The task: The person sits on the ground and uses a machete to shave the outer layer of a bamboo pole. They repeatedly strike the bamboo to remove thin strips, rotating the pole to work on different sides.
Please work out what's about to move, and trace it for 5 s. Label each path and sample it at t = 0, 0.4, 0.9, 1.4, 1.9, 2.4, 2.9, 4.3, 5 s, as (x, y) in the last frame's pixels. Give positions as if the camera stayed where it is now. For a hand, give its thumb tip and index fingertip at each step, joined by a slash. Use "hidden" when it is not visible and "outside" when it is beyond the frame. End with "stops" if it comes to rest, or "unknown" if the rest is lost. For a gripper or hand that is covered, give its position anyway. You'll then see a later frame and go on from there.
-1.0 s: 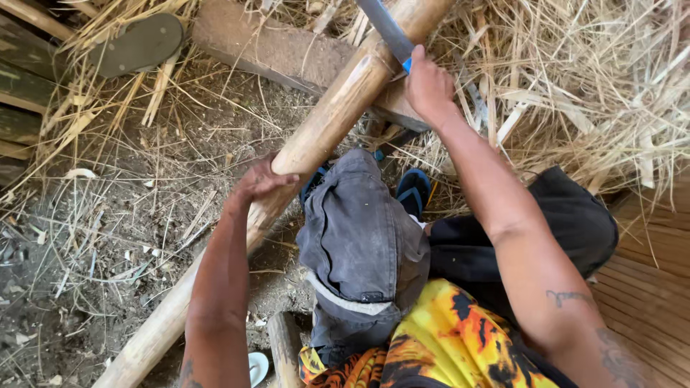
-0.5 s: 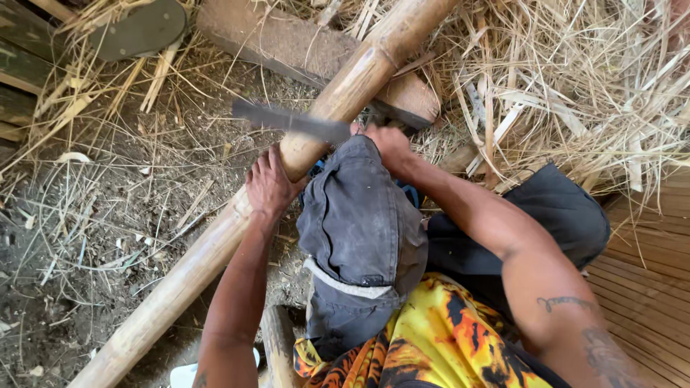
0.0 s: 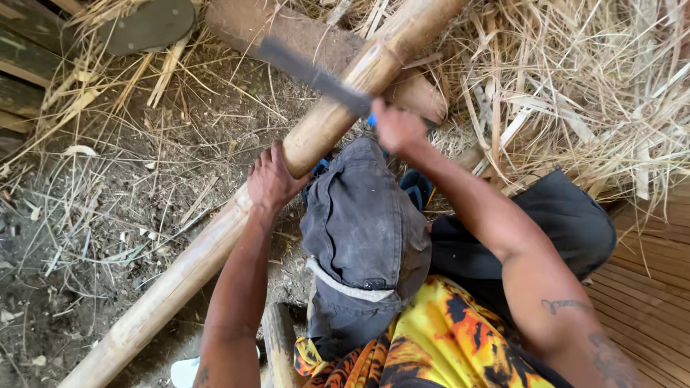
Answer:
machete with blue handle: (340, 93) (376, 52) (383, 44) (376, 52) (424, 34) (343, 95) (412, 39) (334, 82) (416, 25)
left hand: (309, 179)/(277, 143) (308, 177)/(272, 139) (308, 175)/(270, 137) (305, 174)/(271, 141) (305, 176)/(280, 144) (306, 173)/(269, 135) (305, 177)/(269, 141) (300, 169)/(269, 135) (298, 168)/(268, 132)
right hand: (378, 124)/(384, 111) (404, 89)/(407, 80) (413, 84)/(412, 71) (403, 91)/(407, 78) (447, 68)/(445, 66) (388, 110)/(390, 97) (434, 66)/(437, 61) (383, 115)/(381, 105) (437, 52)/(436, 52)

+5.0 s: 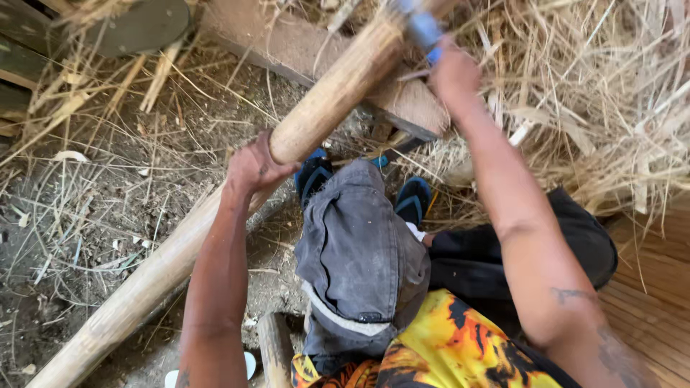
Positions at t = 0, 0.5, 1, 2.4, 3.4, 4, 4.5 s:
long bamboo pole: (248, 192) (248, 184) (246, 181) (281, 164) (30, 130) outside (1, 126)
machete with blue handle: (424, 29) (338, 109) (345, 89) (544, 142) stops
left hand: (299, 169)/(269, 132) (295, 161)/(268, 125) (293, 160)/(274, 126) (320, 188)/(313, 177) outside outside (83, 132)/outside
right hand: (443, 55)/(442, 55) (386, 105)/(389, 107) (385, 92)/(392, 107) (373, 127)/(334, 85) (289, 120)/outside (129, 148)/(41, 51) outside

